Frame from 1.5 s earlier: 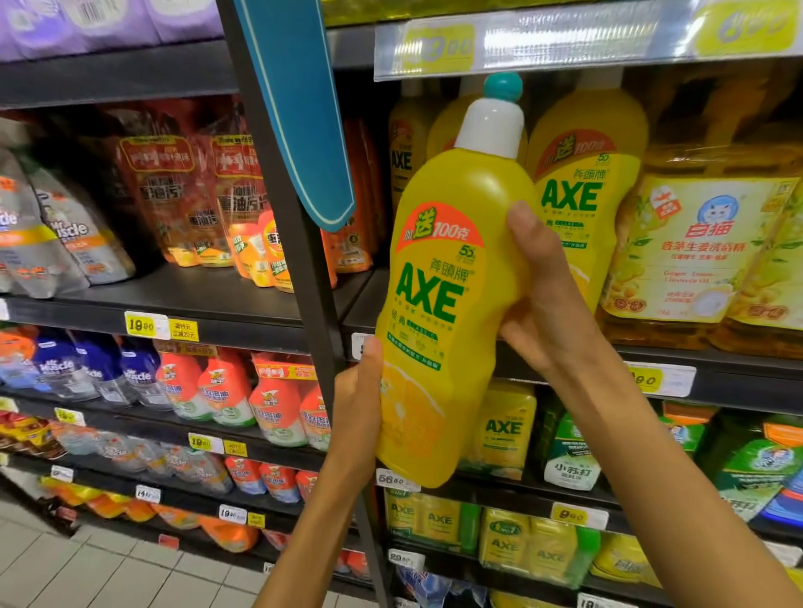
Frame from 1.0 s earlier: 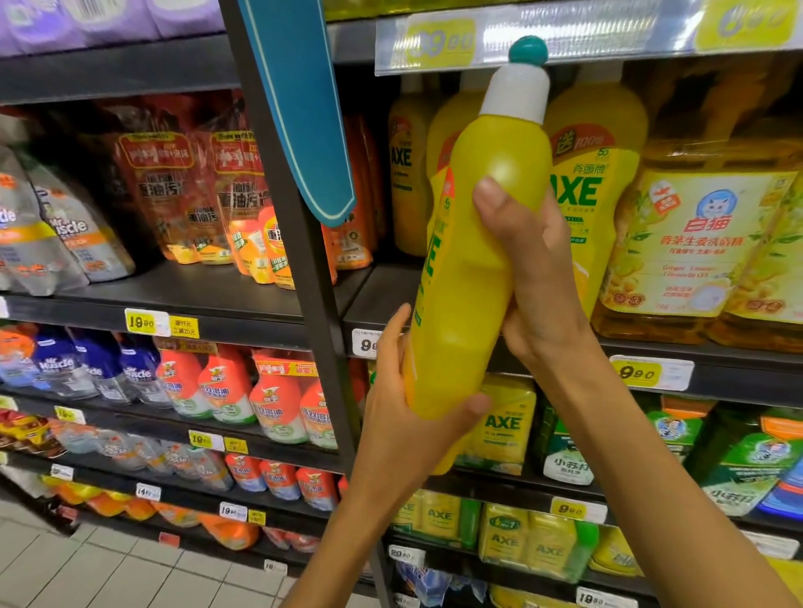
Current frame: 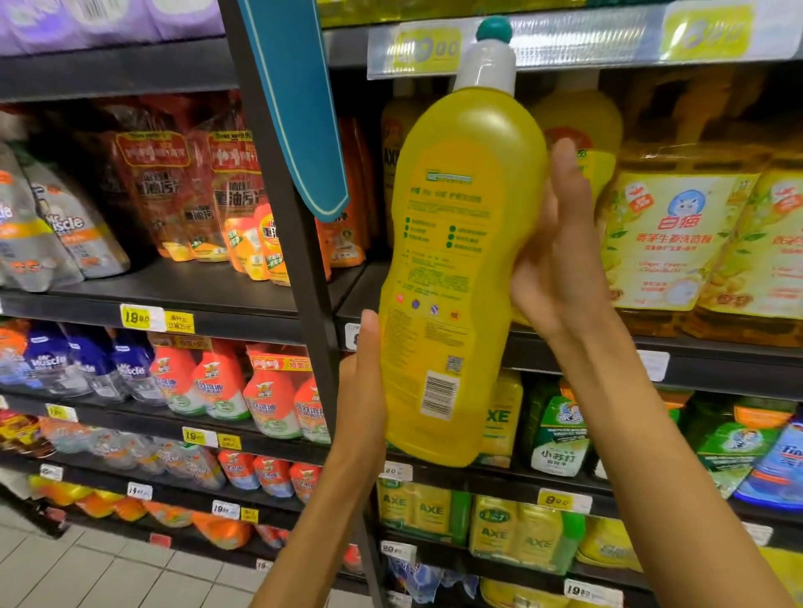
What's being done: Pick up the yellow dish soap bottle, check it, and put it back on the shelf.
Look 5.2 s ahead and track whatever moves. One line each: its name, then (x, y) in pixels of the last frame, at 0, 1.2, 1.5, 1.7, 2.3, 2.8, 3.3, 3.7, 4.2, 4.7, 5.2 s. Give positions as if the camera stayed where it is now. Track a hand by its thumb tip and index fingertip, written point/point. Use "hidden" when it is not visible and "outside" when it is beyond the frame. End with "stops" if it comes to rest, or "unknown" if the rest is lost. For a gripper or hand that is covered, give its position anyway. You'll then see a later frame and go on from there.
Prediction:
yellow AXE dish soap bottle: (457, 263) (450, 350) (450, 375) (450, 378) (429, 328) (452, 319) (432, 311) (425, 321) (445, 294) (456, 305) (457, 349)
left hand: (380, 321)/(419, 354) (446, 422)/(469, 384) (424, 391)/(451, 369) (419, 379)/(450, 364) (437, 400)/(433, 371) (431, 415)/(414, 353) (412, 390)/(416, 357) (383, 354)/(429, 341) (467, 432)/(447, 349) (425, 419)/(432, 373) (431, 432)/(422, 367)
right hand: (522, 142)/(478, 141) (440, 222)/(424, 226) (416, 245)/(401, 256) (412, 263)/(394, 277) (438, 200)/(429, 190) (466, 382)/(449, 227) (464, 249)/(441, 219) (450, 235)/(417, 204) (424, 228)/(463, 166) (480, 192)/(466, 184) (471, 408)/(427, 269)

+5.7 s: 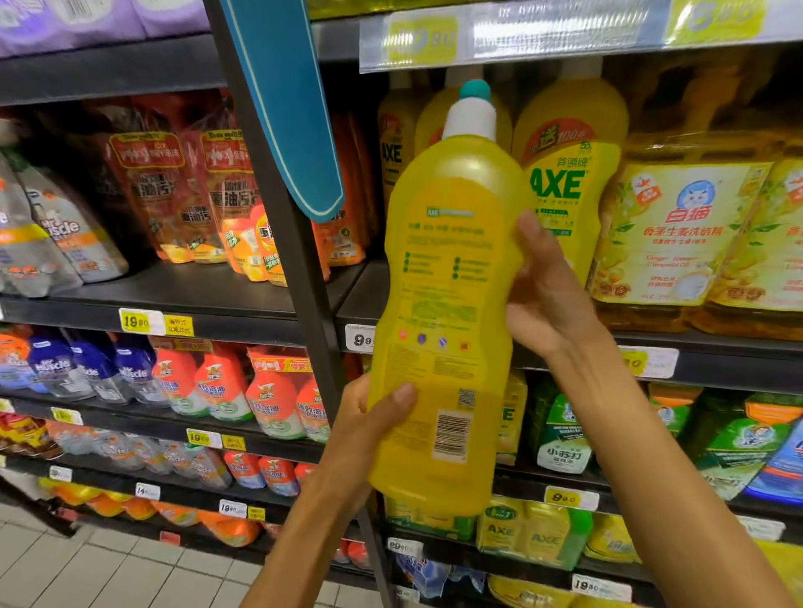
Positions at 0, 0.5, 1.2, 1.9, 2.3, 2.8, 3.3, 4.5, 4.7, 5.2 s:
yellow AXE dish soap bottle: (448, 313) (444, 287) (392, 252) (369, 203) stops
yellow AXE dish soap bottle: (433, 125) (433, 125) (433, 125) (433, 125) (433, 125) (433, 125) (419, 166) (435, 236) (443, 244) (436, 225)
left hand: (424, 406)/(437, 362) (485, 398)/(423, 301) (403, 322)/(385, 290) (375, 266)/(348, 243) (375, 262)/(336, 238) (371, 239)/(335, 223) (402, 275)/(353, 238) (477, 386)/(467, 343) (455, 372)/(472, 365) (442, 353)/(481, 347)
right hand: (522, 218)/(444, 198) (424, 196)/(463, 159) (389, 156)/(418, 143) (356, 154)/(391, 154) (359, 227)/(411, 157) (432, 235)/(444, 201) (435, 198)/(506, 171) (505, 184)/(487, 182) (499, 206)/(494, 187) (528, 196)/(453, 194)

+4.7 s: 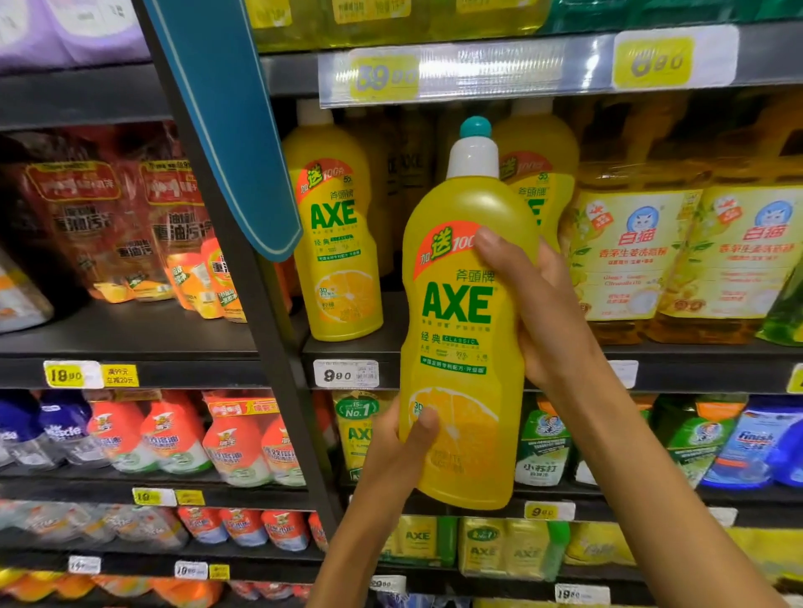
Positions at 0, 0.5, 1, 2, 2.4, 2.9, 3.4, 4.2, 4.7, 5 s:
yellow AXE dish soap bottle: (464, 332) (470, 347) (468, 326) (451, 344) (461, 369) (451, 388) (447, 374) (450, 315) (446, 322) (439, 336)
left hand: (442, 414)/(452, 397) (426, 395)/(461, 379) (483, 434)/(454, 356) (389, 368)/(437, 370) (421, 367)/(465, 379) (399, 349)/(460, 351) (447, 403)/(453, 397) (453, 435)/(435, 365) (454, 437)/(432, 370) (437, 388)/(426, 356)
right hand: (472, 242)/(463, 220) (509, 238)/(425, 230) (469, 226)/(479, 194) (492, 215)/(451, 218) (470, 226)/(448, 239) (438, 263)/(430, 280) (438, 253)/(435, 255) (449, 372)/(452, 237) (445, 295)/(471, 215) (435, 248)/(454, 229)

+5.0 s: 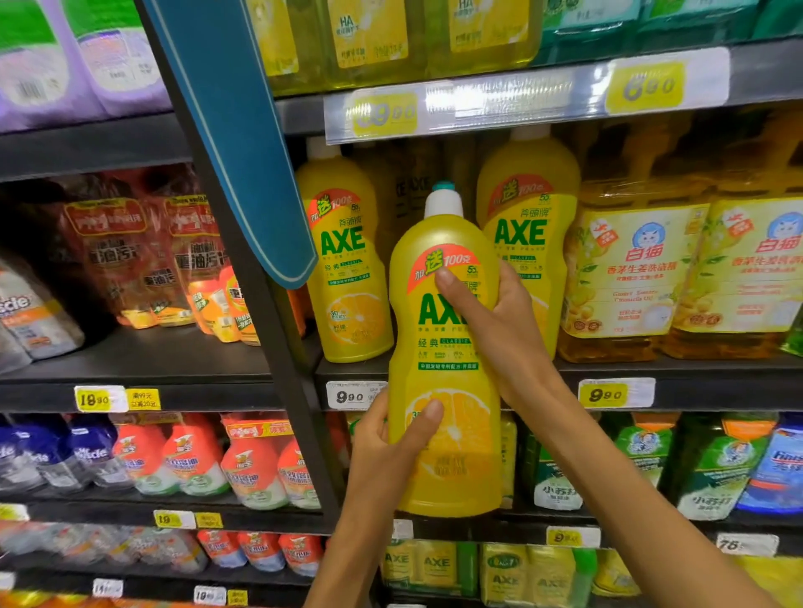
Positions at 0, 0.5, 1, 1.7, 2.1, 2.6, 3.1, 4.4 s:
yellow AXE dish soap bottle: (444, 357) (425, 274) (421, 263) (420, 254) stops
yellow AXE dish soap bottle: (527, 241) (527, 241) (527, 241) (527, 241) (527, 241) (527, 241) (527, 241) (533, 331)
left hand: (443, 410)/(434, 376) (428, 316)/(408, 298) (426, 313)/(400, 287) (433, 324)/(385, 298) (440, 331)/(383, 299) (431, 341)/(385, 316) (517, 295)/(479, 238) (529, 365)/(515, 342)
right hand: (438, 271)/(458, 251) (421, 201)/(441, 197) (415, 210)/(443, 211) (415, 230)/(454, 193) (419, 240)/(446, 209) (422, 253)/(466, 215) (531, 163)/(565, 190) (536, 217)/(544, 193)

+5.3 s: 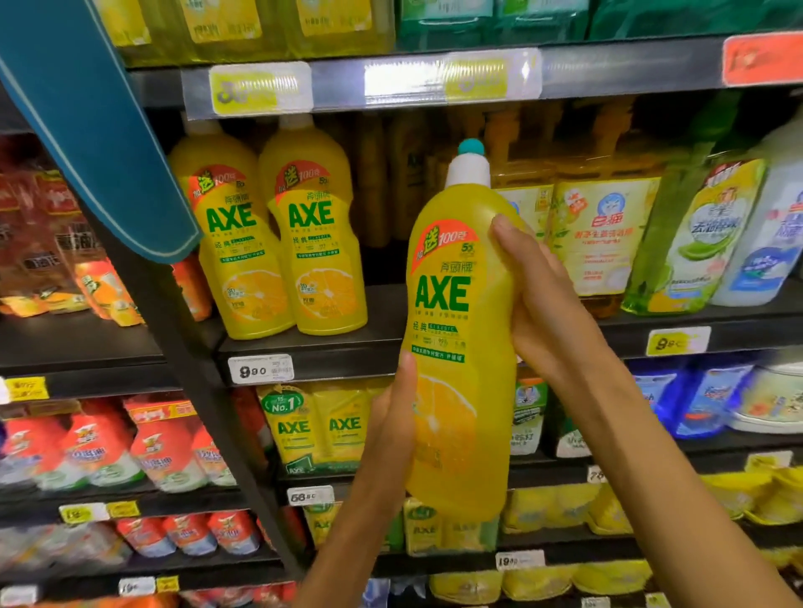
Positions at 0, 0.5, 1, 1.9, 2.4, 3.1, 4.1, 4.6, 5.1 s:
yellow AXE dish soap bottle: (460, 341) (532, 331) (503, 339) (503, 347) (498, 307) (498, 297) (472, 388) (466, 363) (473, 298)
left hand: (415, 355)/(459, 365) (493, 370)/(527, 360) (503, 434)/(504, 384) (440, 367)/(496, 371) (511, 439)/(475, 362) (507, 411)/(469, 349) (454, 405)/(477, 385) (460, 379)/(466, 375) (458, 386)/(433, 349)
right hand: (485, 224)/(465, 214) (540, 231)/(512, 207) (522, 230)/(484, 223) (526, 216)/(471, 225) (528, 219)/(518, 194) (501, 321)/(542, 205) (446, 272)/(428, 280) (451, 260)/(430, 257) (464, 300)/(470, 239)

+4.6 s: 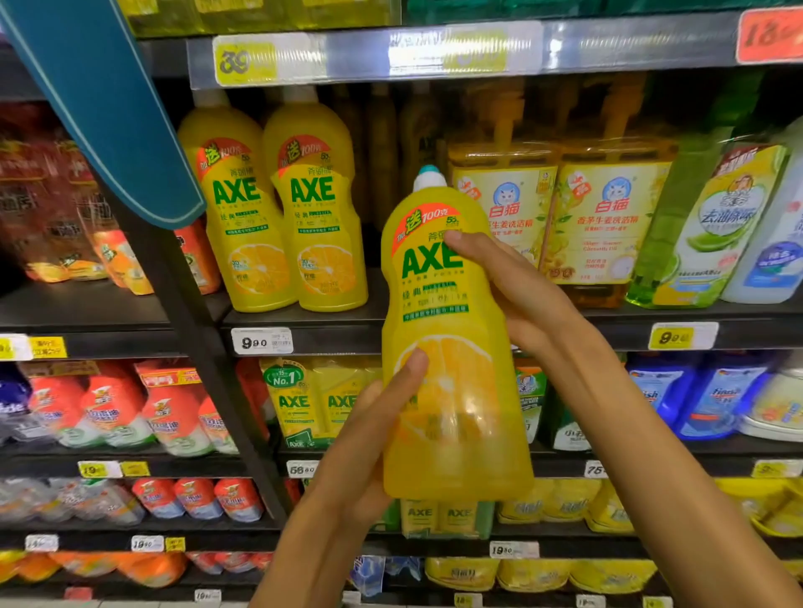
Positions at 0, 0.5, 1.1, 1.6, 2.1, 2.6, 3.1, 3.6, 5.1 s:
yellow AXE dish soap bottle: (449, 338) (457, 272) (466, 271) (451, 294) (463, 260) (423, 276) (395, 212) (393, 209) (399, 202)
left hand: (437, 350)/(451, 351) (436, 357)/(420, 324) (422, 322)/(414, 295) (459, 429)/(443, 350) (495, 365)/(423, 289) (413, 303)/(418, 307) (397, 263)/(372, 241) (407, 265)/(360, 238) (505, 257)/(458, 187)
right hand: (441, 236)/(423, 234) (444, 272)/(458, 214) (443, 248)/(458, 190) (451, 221)/(477, 172) (427, 225)/(476, 181) (424, 183)/(426, 184) (396, 159)/(408, 159) (400, 189)/(414, 172) (498, 137)/(552, 169)

